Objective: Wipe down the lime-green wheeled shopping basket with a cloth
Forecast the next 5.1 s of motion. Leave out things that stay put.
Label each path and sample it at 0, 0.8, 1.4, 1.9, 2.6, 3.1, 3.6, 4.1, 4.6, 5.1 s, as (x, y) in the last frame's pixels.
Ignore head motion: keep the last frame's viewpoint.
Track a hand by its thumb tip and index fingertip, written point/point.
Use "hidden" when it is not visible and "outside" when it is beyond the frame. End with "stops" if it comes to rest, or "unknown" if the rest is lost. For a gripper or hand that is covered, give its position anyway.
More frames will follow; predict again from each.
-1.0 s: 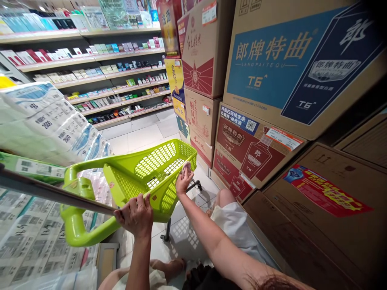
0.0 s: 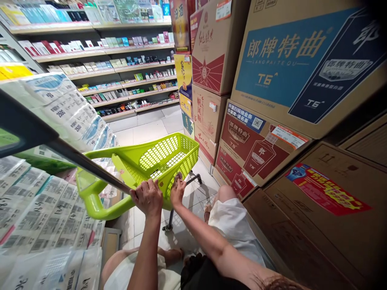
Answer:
lime-green wheeled shopping basket: (151, 171) (149, 171) (146, 170) (142, 169) (143, 172) (143, 170) (142, 171) (144, 170) (140, 169) (136, 167)
small pinkish cloth: (185, 173) (181, 169) (158, 197) (153, 180) (173, 159) (121, 185) (125, 177) (153, 183) (172, 178) (161, 173)
left hand: (156, 182)/(155, 183) (120, 204)/(102, 203) (123, 194)/(126, 192) (121, 198)/(125, 195) (110, 206)/(112, 199) (97, 211)/(113, 209) (105, 210)/(121, 209) (123, 199)/(134, 199) (145, 193)/(152, 191) (124, 185)/(133, 186)

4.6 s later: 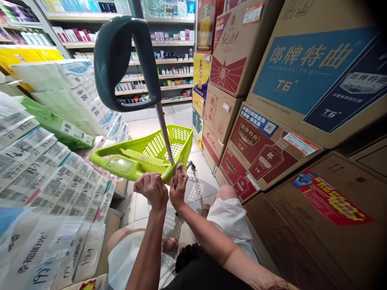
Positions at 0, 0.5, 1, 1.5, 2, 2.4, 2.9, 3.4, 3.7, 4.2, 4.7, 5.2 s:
lime-green wheeled shopping basket: (154, 155) (150, 153) (148, 156) (147, 155) (149, 156) (146, 159) (144, 161) (149, 157) (146, 156) (150, 157) (150, 156) (145, 158)
small pinkish cloth: (179, 170) (171, 162) (168, 170) (177, 161) (184, 163) (182, 164) (176, 164) (183, 155) (179, 156) (189, 148) (180, 145) (160, 156)
left hand: (157, 177)/(162, 177) (139, 167)/(145, 170) (137, 169)/(145, 174) (146, 166)/(147, 163) (149, 163)/(147, 159) (136, 164)/(134, 166) (142, 167)/(139, 166) (151, 166)/(145, 162) (160, 161)/(154, 156) (153, 164)/(153, 159) (147, 169)/(147, 179) (157, 170)/(159, 175)
right hand: (175, 179)/(177, 168) (176, 171)/(170, 163) (170, 170)/(165, 170) (180, 170)/(171, 165) (190, 170)/(179, 160) (182, 173)/(175, 165) (178, 171)/(171, 163) (188, 164)/(182, 149) (183, 164)/(185, 149) (191, 161)/(185, 147) (180, 155)/(170, 150) (159, 154)/(158, 157)

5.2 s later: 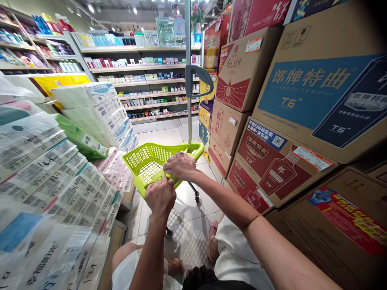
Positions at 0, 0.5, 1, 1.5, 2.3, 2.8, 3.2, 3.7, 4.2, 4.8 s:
lime-green wheeled shopping basket: (157, 167) (155, 165) (159, 164) (161, 163) (156, 167) (157, 166) (159, 167) (157, 170) (153, 173) (152, 181)
small pinkish cloth: (171, 165) (175, 170) (201, 150) (195, 166) (188, 165) (194, 162) (202, 158) (207, 163) (205, 167) (199, 168)
left hand: (168, 179)/(169, 184) (155, 179)/(159, 192) (160, 180)/(161, 192) (166, 176)/(168, 189) (161, 180)/(168, 179) (168, 179)/(173, 184) (173, 177)/(177, 181) (173, 178)/(173, 173) (177, 178)/(178, 177) (180, 178)/(185, 177)
right hand: (170, 163)/(169, 166) (179, 171)/(170, 166) (201, 162)/(196, 148) (196, 173)/(193, 159) (187, 173)/(182, 174) (198, 175)/(189, 167) (203, 172)/(197, 159) (210, 174)/(201, 160) (205, 176)/(198, 164) (201, 174)/(195, 164)

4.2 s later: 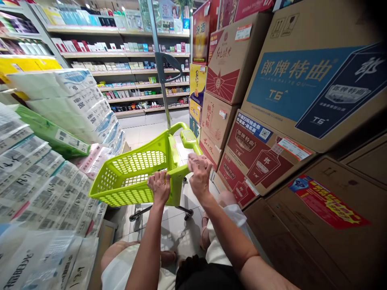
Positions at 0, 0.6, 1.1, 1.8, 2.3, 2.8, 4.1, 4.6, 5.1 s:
lime-green wheeled shopping basket: (140, 172) (140, 180) (137, 182) (134, 185) (133, 185) (136, 188) (148, 179) (150, 177) (150, 173)
small pinkish cloth: (195, 162) (189, 163) (181, 149) hidden hidden (184, 164) (190, 167) (201, 173) (197, 171)
left hand: (167, 175)/(168, 174) (170, 175)/(175, 174) (170, 178)/(175, 177) (173, 184)/(176, 183) (174, 183)/(175, 182) (176, 183)/(177, 182) (171, 177)/(172, 184) (172, 173)/(171, 181) (172, 168)/(171, 176)
right hand: (195, 172)/(188, 159) (192, 169)/(185, 159) (187, 163)/(178, 154) unknown

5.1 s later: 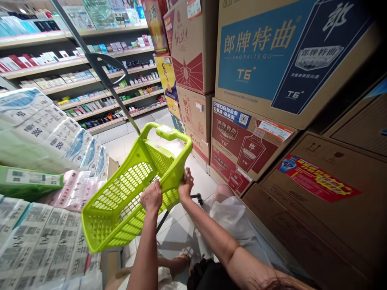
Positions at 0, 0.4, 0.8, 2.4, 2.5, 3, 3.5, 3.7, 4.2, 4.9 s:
lime-green wheeled shopping basket: (133, 193) (130, 192) (131, 190) hidden (132, 195) (139, 190) (141, 191) stops
small pinkish cloth: (186, 175) (183, 179) hidden (168, 168) (162, 179) (181, 179) (169, 188) (180, 163) (172, 184) (183, 170)

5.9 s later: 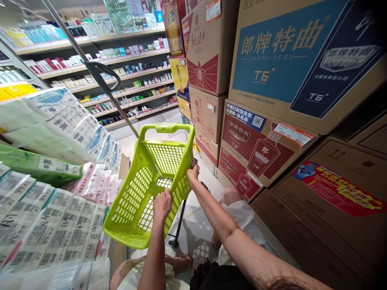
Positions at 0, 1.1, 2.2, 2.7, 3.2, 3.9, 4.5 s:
lime-green wheeled shopping basket: (152, 188) (150, 185) (151, 181) (150, 181) (149, 179) stops
small pinkish cloth: hidden (177, 168) (173, 183) (183, 176) (178, 173) (177, 181) (174, 179)
left hand: (166, 188)/(169, 199) (163, 193)/(166, 193) (156, 204)/(162, 218) (157, 204)/(162, 220) (158, 198)/(163, 214) (157, 199)/(163, 214) (156, 198)/(163, 209)

